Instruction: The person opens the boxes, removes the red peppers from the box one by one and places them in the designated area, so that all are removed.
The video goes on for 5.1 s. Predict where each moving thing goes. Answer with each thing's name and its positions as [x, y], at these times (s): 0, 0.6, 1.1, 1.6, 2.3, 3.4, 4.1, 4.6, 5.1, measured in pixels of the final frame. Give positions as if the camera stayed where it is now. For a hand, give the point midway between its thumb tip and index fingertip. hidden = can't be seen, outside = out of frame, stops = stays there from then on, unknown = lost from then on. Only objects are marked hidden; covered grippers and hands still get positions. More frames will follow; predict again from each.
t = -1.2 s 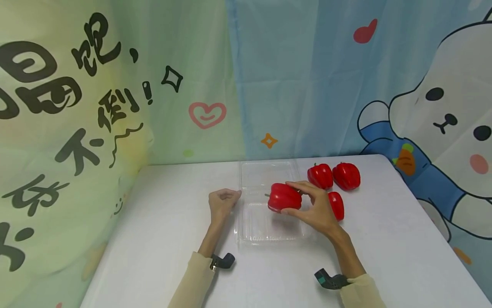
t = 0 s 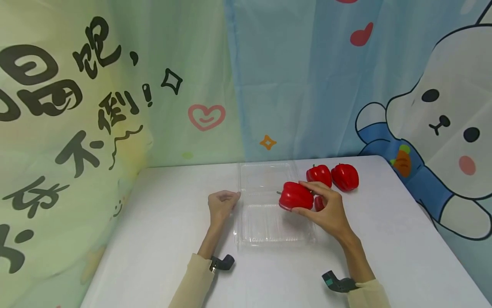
red bell pepper: [296, 197] [302, 197] [309, 194] [313, 195] [321, 195] [335, 192] [344, 191] [349, 192] [353, 193]
right hand: [302, 194] [309, 195] [316, 192] [320, 193] [328, 191] [341, 190] [351, 189] [355, 189] [360, 189]

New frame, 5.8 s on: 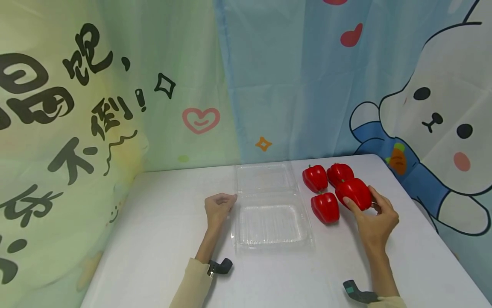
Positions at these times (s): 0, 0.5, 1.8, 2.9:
red bell pepper: [354, 193] [356, 197] [355, 204] [355, 204]
right hand: [362, 189] [364, 193] [364, 199] [362, 201]

